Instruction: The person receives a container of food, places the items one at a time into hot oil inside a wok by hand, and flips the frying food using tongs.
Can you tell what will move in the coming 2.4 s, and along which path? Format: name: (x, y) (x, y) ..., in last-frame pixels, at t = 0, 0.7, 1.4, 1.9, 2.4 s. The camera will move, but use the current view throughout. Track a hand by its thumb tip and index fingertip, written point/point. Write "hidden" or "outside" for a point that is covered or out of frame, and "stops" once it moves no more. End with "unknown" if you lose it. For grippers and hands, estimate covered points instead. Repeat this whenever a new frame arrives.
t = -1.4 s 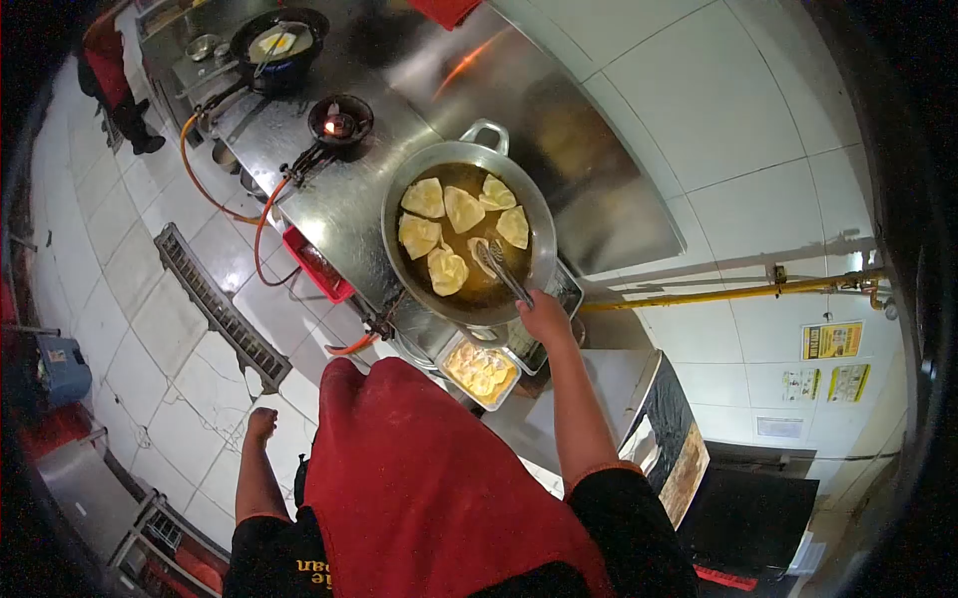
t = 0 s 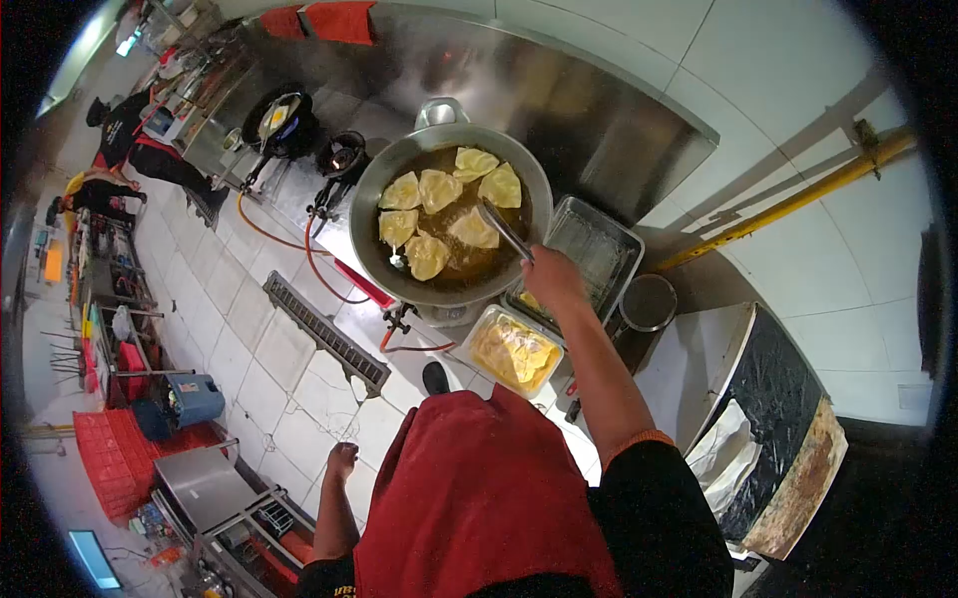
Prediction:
metal tongs: (506, 232) (595, 290) (577, 319) (577, 319) hidden
triangular fried wonton: (474, 229) (497, 225) stops
left hand: (353, 443)/(356, 444) (361, 456)/(359, 459) (341, 420)/(339, 419) (382, 381)/(378, 381) (475, 460)/(470, 451)
right hand: (525, 257)/(536, 258) (596, 320)/(609, 319) (555, 408)/(565, 406) (519, 548)/(520, 550) outside

